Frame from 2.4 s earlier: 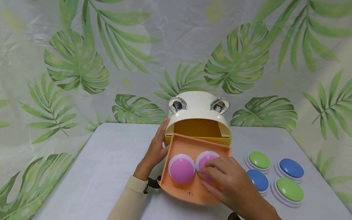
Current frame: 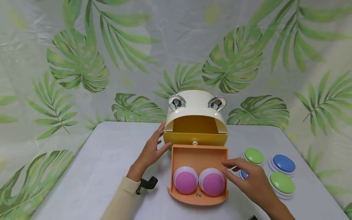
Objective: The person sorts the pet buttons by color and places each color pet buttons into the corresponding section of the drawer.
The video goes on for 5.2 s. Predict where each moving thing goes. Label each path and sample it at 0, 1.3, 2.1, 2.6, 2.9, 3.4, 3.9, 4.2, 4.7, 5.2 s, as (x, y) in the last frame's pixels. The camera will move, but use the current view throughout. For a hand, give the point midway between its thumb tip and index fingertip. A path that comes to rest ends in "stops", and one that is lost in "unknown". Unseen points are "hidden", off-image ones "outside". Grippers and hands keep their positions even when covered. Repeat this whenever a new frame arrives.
orange drawer: (199, 174) (199, 174) (199, 176) (198, 164) (198, 157) (197, 152) (198, 148) (198, 144) (198, 137) (197, 127)
pink pet button: (212, 183) (212, 183) (213, 185) (213, 173) (213, 168) (213, 163) (214, 153) (214, 142) (212, 127) hidden
pink pet button: (186, 181) (186, 181) (186, 183) (184, 171) (184, 166) (183, 161) (183, 151) (183, 141) (183, 127) hidden
left hand: (170, 133) (172, 181) (176, 182) (174, 173) (173, 168) (171, 164) (170, 156) (171, 147) (170, 129) (173, 121)
right hand: (223, 167) (226, 184) (224, 188) (224, 176) (224, 170) (225, 170) (227, 159) (227, 149) (227, 134) (223, 125)

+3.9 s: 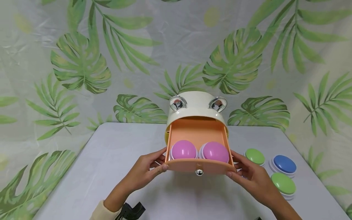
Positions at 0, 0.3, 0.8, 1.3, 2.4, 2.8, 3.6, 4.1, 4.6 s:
orange drawer: (199, 149) (199, 144) (199, 138) (198, 127) stops
pink pet button: (215, 153) (215, 142) (212, 127) hidden hidden hidden hidden hidden hidden
pink pet button: (184, 151) (185, 141) (184, 127) hidden hidden hidden hidden hidden hidden
yellow drawer: (167, 137) (167, 137) (167, 137) (167, 137) (167, 137) (196, 141) (196, 142) (198, 147) (198, 150)
left hand: (171, 156) (172, 147) (171, 129) (174, 121) (173, 122) stops
right hand: (228, 159) (228, 149) (228, 134) (223, 126) (213, 134) (197, 147) (196, 146) (198, 155) (198, 163)

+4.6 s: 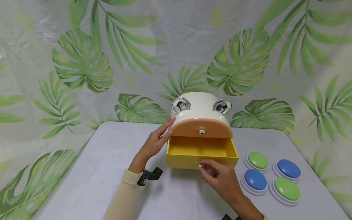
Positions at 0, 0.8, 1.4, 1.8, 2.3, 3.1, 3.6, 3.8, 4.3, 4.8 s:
yellow drawer: (201, 153) (203, 160) stops
right hand: (201, 167) (203, 181) (203, 183) (209, 185) (232, 185) (250, 178) (257, 176) (257, 176) (251, 177) (249, 179)

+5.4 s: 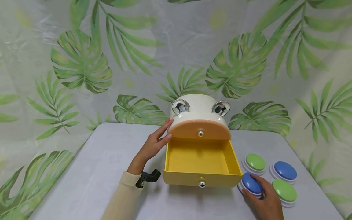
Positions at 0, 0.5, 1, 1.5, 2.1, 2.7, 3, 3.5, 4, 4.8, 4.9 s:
blue pet button: (251, 185) (254, 182) (260, 174) (247, 157) (209, 153) (186, 157) (181, 159) (181, 161) stops
right hand: (248, 180) (250, 176) (257, 168) (244, 154) (208, 153) (185, 157) (179, 159) (180, 161) (181, 163) (193, 159) (197, 158)

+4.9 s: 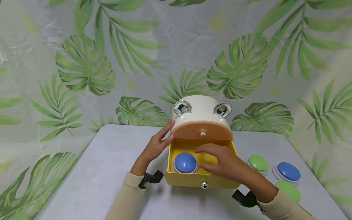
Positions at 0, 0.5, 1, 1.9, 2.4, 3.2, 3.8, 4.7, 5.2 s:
blue pet button: (288, 172) (288, 172) (288, 172) (288, 172) (286, 171) (287, 170) (287, 167) (278, 150) (262, 146)
right hand: (199, 159) (224, 149) (260, 145) (286, 155) (286, 162) (286, 165) (287, 160) (279, 146) (264, 143)

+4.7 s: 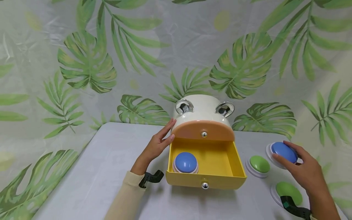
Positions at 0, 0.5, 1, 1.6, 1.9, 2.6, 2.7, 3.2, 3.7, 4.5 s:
blue pet button: (282, 154) (267, 151) (252, 152) (236, 154) (227, 154) (214, 157) (213, 157) (212, 160) stops
right hand: (282, 147) (266, 144) (251, 145) (235, 147) (228, 146) (213, 152) (213, 153) (211, 157) stops

